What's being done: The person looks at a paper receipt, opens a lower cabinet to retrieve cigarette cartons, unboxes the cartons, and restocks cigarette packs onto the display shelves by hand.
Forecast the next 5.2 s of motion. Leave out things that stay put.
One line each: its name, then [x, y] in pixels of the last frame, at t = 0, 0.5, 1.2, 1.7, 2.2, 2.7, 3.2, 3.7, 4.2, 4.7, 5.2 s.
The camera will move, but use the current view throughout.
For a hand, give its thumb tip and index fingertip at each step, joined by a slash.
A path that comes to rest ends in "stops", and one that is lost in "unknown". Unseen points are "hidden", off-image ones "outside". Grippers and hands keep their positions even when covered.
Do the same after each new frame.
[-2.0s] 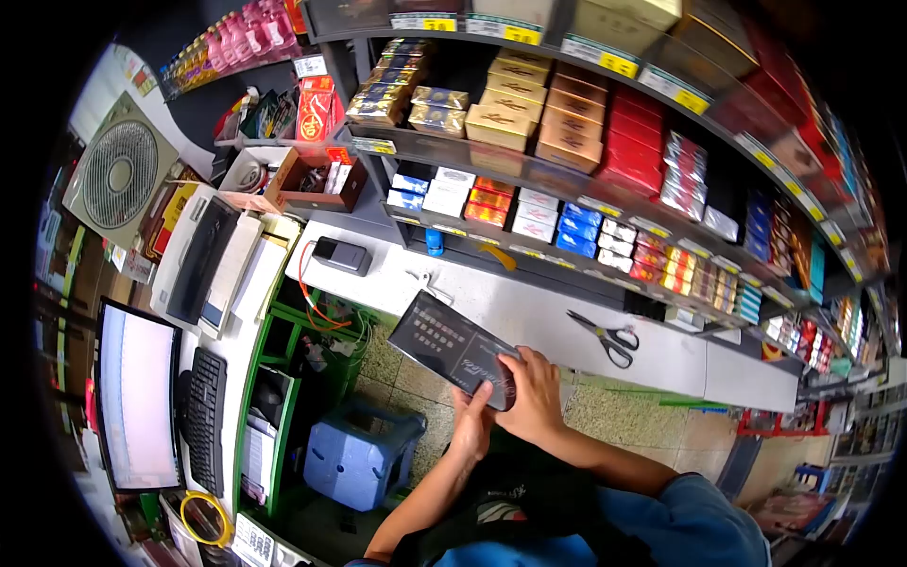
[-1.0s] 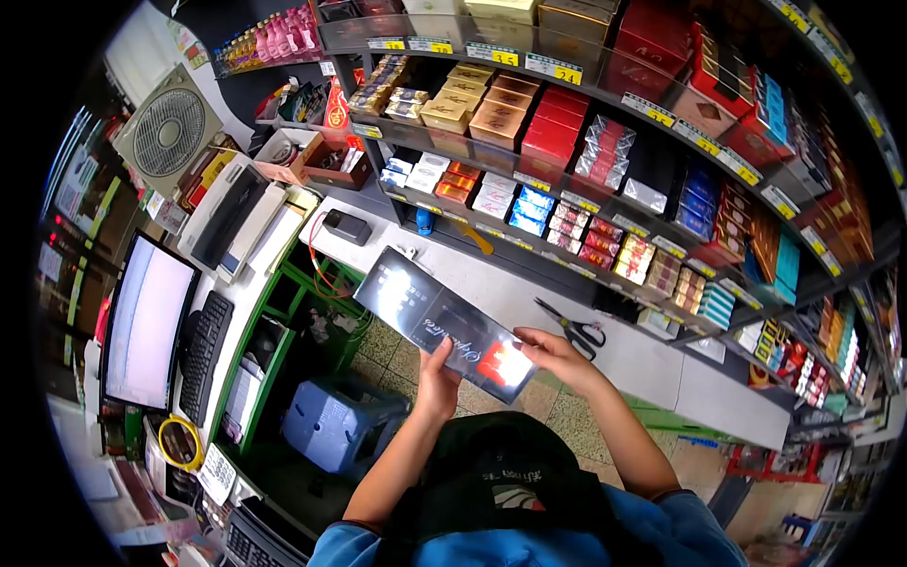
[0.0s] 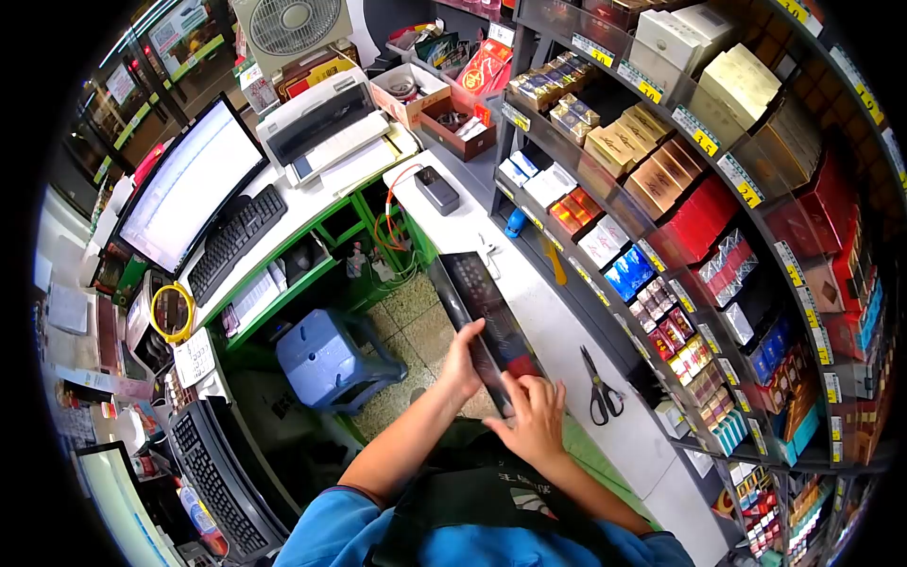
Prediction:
black cigarette carton: [489, 329] [460, 318] [477, 323] [507, 335] [526, 347] [533, 359] [534, 369] [530, 353] [519, 368] [549, 372] [527, 353]
left hand: [480, 321]/[490, 321] [435, 323]/[466, 307] [451, 332]/[479, 316] [484, 327]/[497, 323] [529, 407]/[519, 397] [482, 391]/[480, 390] [474, 410]/[476, 407] [530, 431]/[511, 393] [514, 423]/[506, 425] [471, 404]/[481, 414] [524, 422]/[499, 375]
right hand: [500, 412]/[516, 374] [530, 346]/[519, 342] [510, 379]/[514, 359] [527, 355]/[508, 356] [524, 367]/[516, 375] [546, 377]/[539, 382] [564, 384]/[535, 386] [531, 393]/[548, 361] [531, 396]/[533, 376] [582, 392]/[545, 389] [547, 384]/[558, 344]

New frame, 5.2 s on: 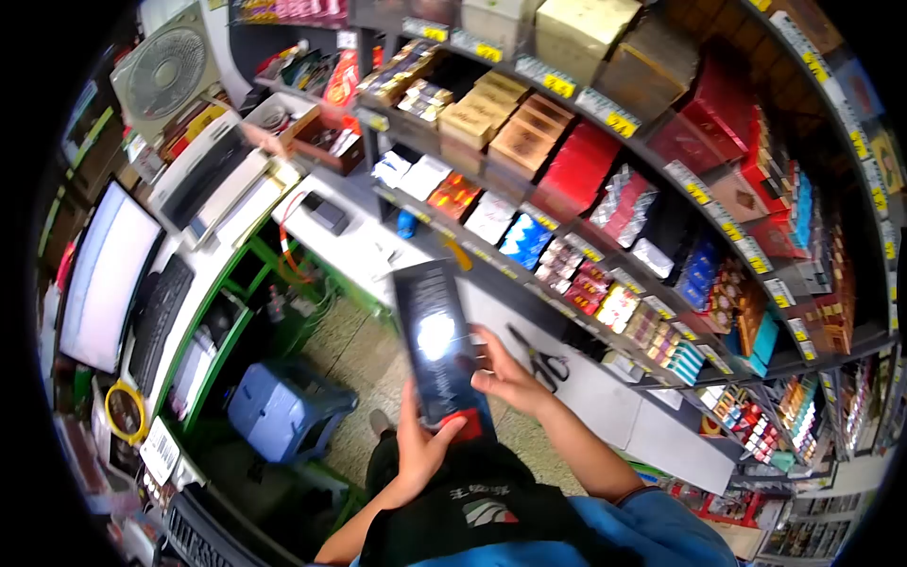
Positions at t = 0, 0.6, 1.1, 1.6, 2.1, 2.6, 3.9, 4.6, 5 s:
black cigarette carton: [441, 350] [475, 357] [470, 369] [462, 378] [485, 398] [469, 370] [481, 396] [477, 390] [464, 386]
left hand: [462, 419]/[422, 380] [418, 402]/[421, 413] [398, 394]/[407, 401] [461, 404]/[437, 404] [469, 417]/[461, 427] [466, 414]/[464, 397] [465, 403]/[465, 416] [450, 432]/[454, 439] [436, 406]/[444, 412]
right hand: [468, 376]/[470, 332] [492, 337]/[470, 348] [470, 374]/[445, 375] [473, 382]/[448, 382] [515, 374]/[487, 390] [512, 378]/[470, 371] [484, 363]/[457, 372] [486, 354]/[462, 366] [511, 332]/[454, 359]

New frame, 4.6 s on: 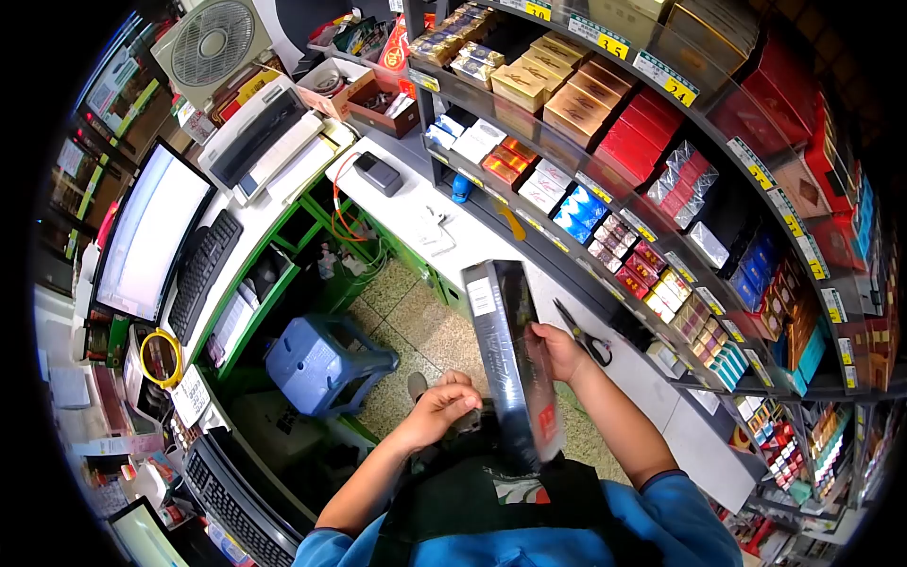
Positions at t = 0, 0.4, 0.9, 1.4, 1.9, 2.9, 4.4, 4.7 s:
black cigarette carton: [513, 363] [500, 357] [484, 361] [473, 357] [499, 397] [532, 387] [430, 274] [446, 282]
clear plastic wrapper: hidden hidden [373, 342] [350, 331] [301, 348] [369, 391] [450, 80] [448, 82]
left hand: [478, 403]/[480, 411] [466, 374]/[474, 381] [377, 323]/[385, 337] [326, 295]/[335, 319] [162, 298]/[169, 309] [356, 351]/[352, 327] [416, 49]/[416, 29] [360, 56]/[350, 42]
right hand: [527, 327]/[501, 336] [555, 306]/[494, 328] [513, 352]/[479, 336] [503, 324]/[469, 329] [523, 422]/[494, 371] [542, 407]/[533, 379] [427, 307]/[455, 293] [436, 302]/[460, 290]

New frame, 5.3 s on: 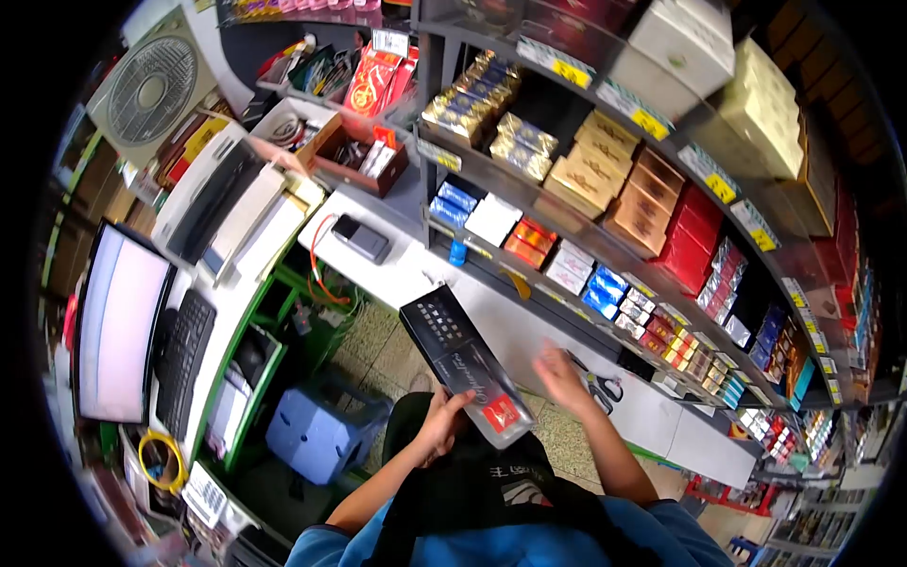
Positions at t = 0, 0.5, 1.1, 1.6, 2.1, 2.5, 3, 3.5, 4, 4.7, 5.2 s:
black cigarette carton: [465, 364] [507, 407] [544, 369] stops
green cabinet door with yellow tape: [357, 295] [357, 295] [357, 295] [387, 314] [378, 311] [351, 318] [347, 327] [330, 341] stops
left hand: [471, 393]/[467, 381] [513, 433]/[506, 416] [555, 389]/[522, 386] [438, 358]/[421, 331] [403, 366]/[409, 338] [370, 377]/[356, 363] [355, 374]/[338, 364] [327, 386]/[316, 373] stops
right hand: [537, 364]/[544, 344] [607, 396]/[610, 380] [606, 401]/[608, 385] [572, 434]/[574, 424] [445, 439]/[443, 430] [409, 382]/[408, 368] [365, 346]/[382, 334] [394, 328]/[394, 317] [408, 263]/[415, 251] [398, 265]/[405, 253] [424, 260]/[428, 262]

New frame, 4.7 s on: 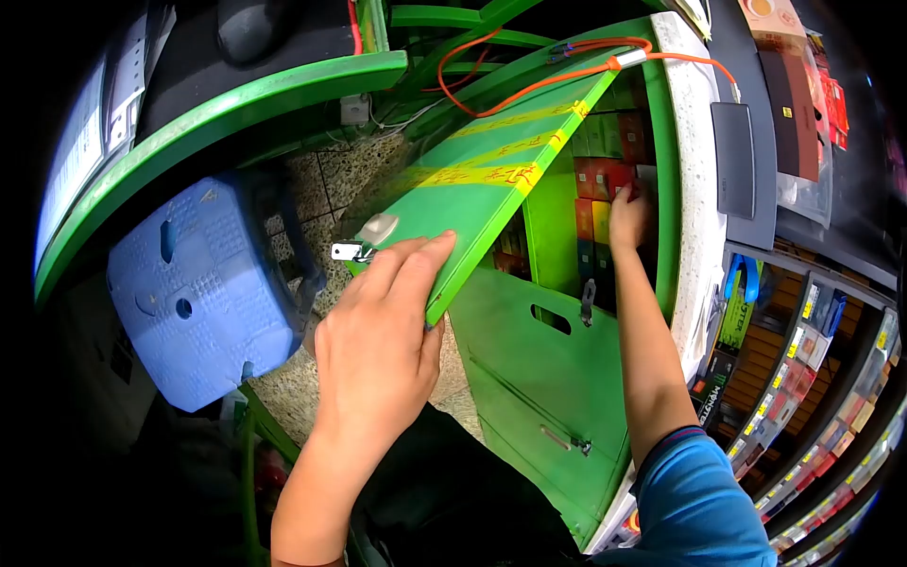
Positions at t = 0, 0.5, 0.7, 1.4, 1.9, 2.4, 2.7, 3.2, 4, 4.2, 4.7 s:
black cigarette carton: [668, 436] [668, 436] [668, 436] [668, 436] [668, 436] [668, 436] [668, 436] [668, 436] [674, 506] [668, 509] [707, 481]
green cabinet door with yellow tape: [479, 177] [484, 180] [484, 180] [513, 158] [597, 209] [588, 235] [577, 242] stops
red cigarette carton: [621, 180] [620, 189] [613, 186] [559, 303] [536, 515] [618, 511] [708, 532] [741, 482] [712, 431] [705, 425] [731, 438]
left hand: [424, 313]/[447, 238] [434, 304]/[448, 245] [438, 307]/[450, 249] [476, 324]/[481, 266] [650, 344]/[649, 297] [656, 345]/[653, 298] [670, 364]/[656, 342] [716, 516]/[705, 489] [702, 445]/[680, 434] [694, 440]/[672, 430] [710, 508]/[702, 489]
right hand: [625, 182]/[638, 179] [637, 208]/[619, 206] [639, 201]/[621, 188] [562, 385]/[532, 380] [555, 535]/[556, 512] [617, 529]/[616, 509] [690, 550]/[681, 536] [698, 527]/[703, 493] [658, 549]/[683, 520] [649, 555]/[674, 526] [688, 539]/[723, 509]

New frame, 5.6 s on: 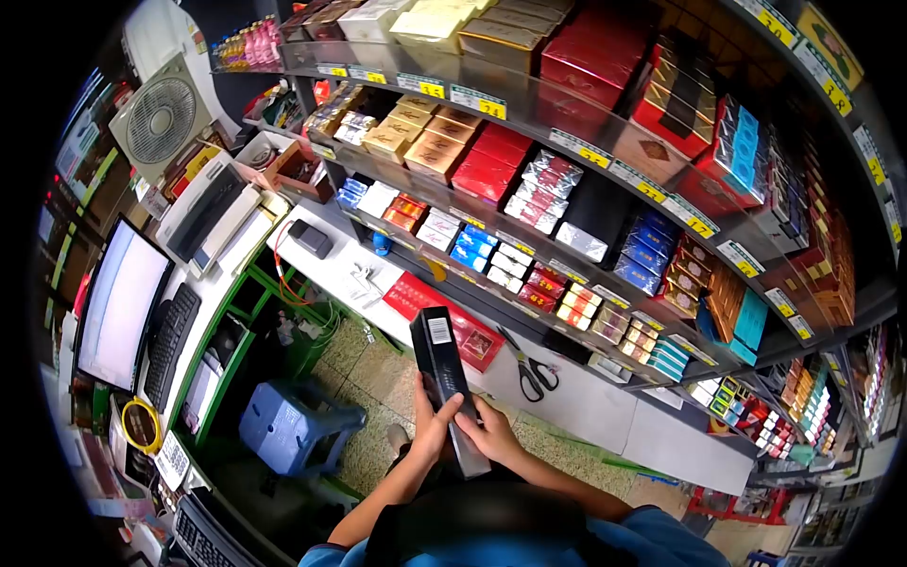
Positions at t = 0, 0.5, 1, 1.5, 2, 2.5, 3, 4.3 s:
black cigarette carton: [449, 388] [479, 402] [484, 395] [484, 398] [497, 407] [491, 401] [475, 400] [445, 355]
left hand: [453, 395]/[425, 374] [456, 407]/[448, 387] [450, 407]/[447, 384] [441, 391]/[439, 381] [455, 407]/[456, 397] [445, 396]/[451, 391] [453, 418]/[459, 399] [427, 417]/[401, 389]
right hand: [459, 413]/[463, 395] [494, 384]/[478, 387] [494, 377]/[486, 372] [488, 388]/[489, 368] [494, 403]/[499, 377] [483, 396]/[491, 370] [475, 390]/[483, 366] [450, 330]/[439, 339]

